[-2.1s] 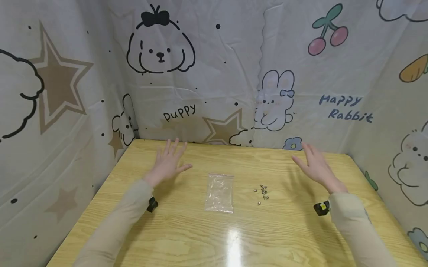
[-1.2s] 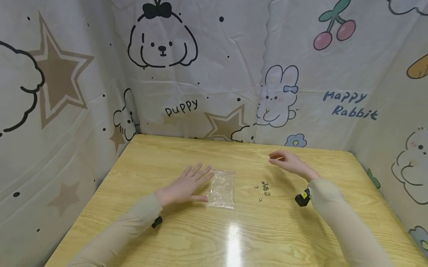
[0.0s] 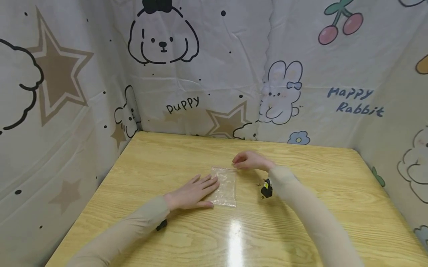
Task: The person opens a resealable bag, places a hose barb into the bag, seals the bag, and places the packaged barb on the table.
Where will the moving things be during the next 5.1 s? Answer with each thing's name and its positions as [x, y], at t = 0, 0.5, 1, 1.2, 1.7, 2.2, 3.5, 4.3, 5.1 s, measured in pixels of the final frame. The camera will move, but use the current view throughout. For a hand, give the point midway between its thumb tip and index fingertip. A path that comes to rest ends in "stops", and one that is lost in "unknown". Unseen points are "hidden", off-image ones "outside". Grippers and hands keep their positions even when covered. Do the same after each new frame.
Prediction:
left hand: [216, 192] [217, 193] [216, 189] [216, 189] [215, 190] [215, 188] [217, 188] [223, 191] [229, 178]
right hand: [234, 164] [230, 167] [233, 172] [233, 172] [234, 175] [238, 181] [239, 184] [237, 182] [232, 178]

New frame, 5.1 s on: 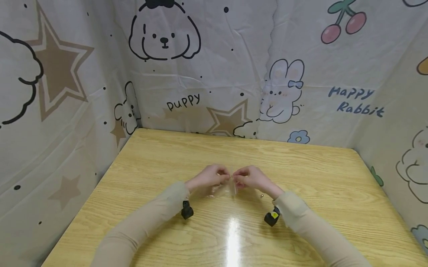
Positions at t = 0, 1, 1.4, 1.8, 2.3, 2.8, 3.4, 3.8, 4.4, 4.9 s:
left hand: [229, 177] [230, 176] [230, 177] [229, 177] [229, 177] [227, 177] [226, 176] [223, 174] [219, 173] [218, 171]
right hand: [233, 176] [232, 176] [231, 176] [232, 176] [232, 175] [232, 175] [234, 175] [236, 173] [239, 172] [240, 172]

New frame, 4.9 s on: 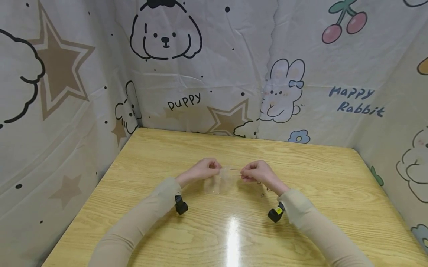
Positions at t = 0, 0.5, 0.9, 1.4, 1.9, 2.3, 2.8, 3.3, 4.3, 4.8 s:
small clear resealable plastic bag: [222, 181] [225, 180] [228, 175] stops
left hand: [219, 170] [226, 166] [230, 172] [231, 172] [232, 168] [233, 173] stops
right hand: [241, 171] [239, 171] [238, 170] [239, 171] [239, 171] [238, 170] [237, 171] [238, 170] [234, 169] [232, 174]

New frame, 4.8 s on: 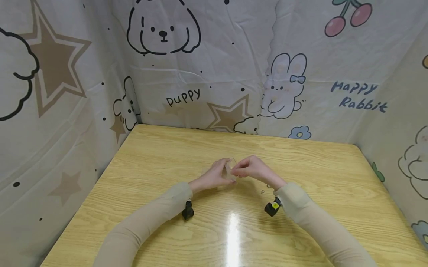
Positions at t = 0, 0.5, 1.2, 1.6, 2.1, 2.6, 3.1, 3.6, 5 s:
small metal hose barb: hidden hidden hidden hidden hidden [268, 177] [268, 177] [268, 176] [256, 160]
right hand: [231, 171] [231, 171] [230, 170] [238, 164] [254, 163] [267, 170] [268, 173] [267, 174] [255, 159]

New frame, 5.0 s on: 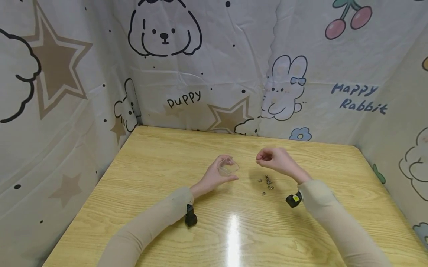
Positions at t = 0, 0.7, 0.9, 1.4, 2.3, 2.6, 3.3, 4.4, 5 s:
small metal hose barb: [257, 162] [234, 162] [230, 163] hidden hidden hidden hidden hidden hidden
small metal hose barb: [272, 188] [272, 188] [272, 188] [272, 188] [272, 188] [272, 188] [272, 188] [273, 186] [256, 165]
right hand: [256, 161] [235, 162] [232, 162] [232, 162] [264, 166] [271, 174] [272, 185] [273, 184] [254, 165]

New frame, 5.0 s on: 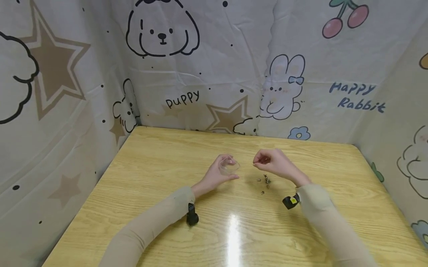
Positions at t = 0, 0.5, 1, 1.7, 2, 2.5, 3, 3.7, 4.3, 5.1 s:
small metal hose barb: [254, 165] [233, 163] [228, 163] hidden hidden hidden hidden hidden hidden hidden
small metal hose barb: [269, 181] [269, 181] [269, 181] [269, 181] [269, 181] [269, 181] [268, 181] [270, 182] [266, 175] [231, 162]
right hand: [252, 164] [234, 161] [230, 162] [253, 162] [261, 168] [268, 178] [268, 180] [270, 181] [265, 173] [232, 161]

